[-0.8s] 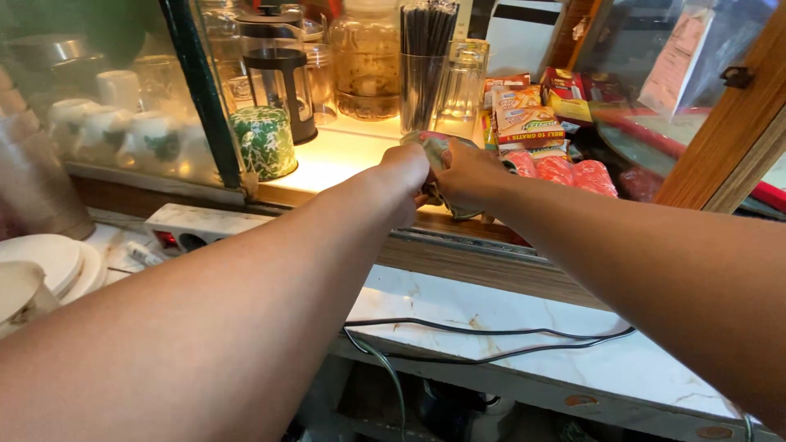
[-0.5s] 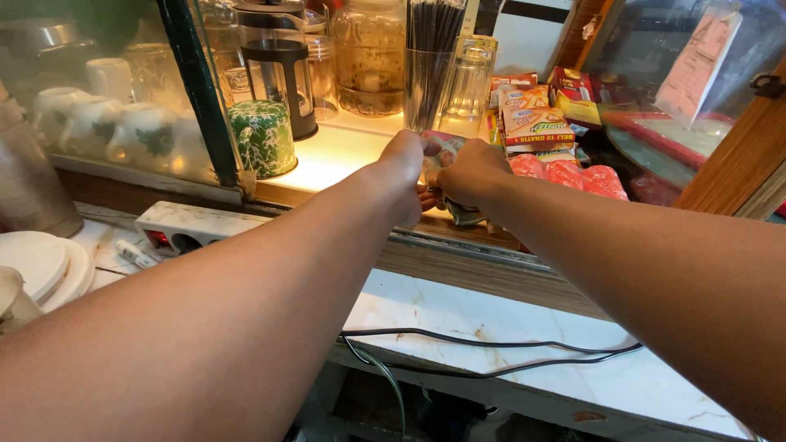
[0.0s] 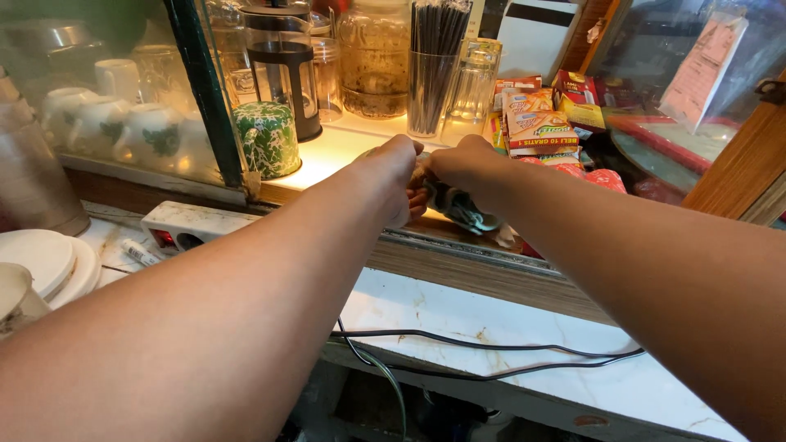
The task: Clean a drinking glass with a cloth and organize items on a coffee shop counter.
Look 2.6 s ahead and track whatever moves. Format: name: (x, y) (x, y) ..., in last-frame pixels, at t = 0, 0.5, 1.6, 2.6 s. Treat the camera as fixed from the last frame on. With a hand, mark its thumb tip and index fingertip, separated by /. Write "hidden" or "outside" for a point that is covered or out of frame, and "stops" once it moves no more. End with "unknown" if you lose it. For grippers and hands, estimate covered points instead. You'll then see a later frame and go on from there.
gray-green floral cloth: (450, 199) (384, 172) hidden hidden
left hand: (419, 146)/(425, 157) (388, 112)/(404, 123) unknown
right hand: (414, 174)/(433, 180) (389, 126)/(382, 136) unknown

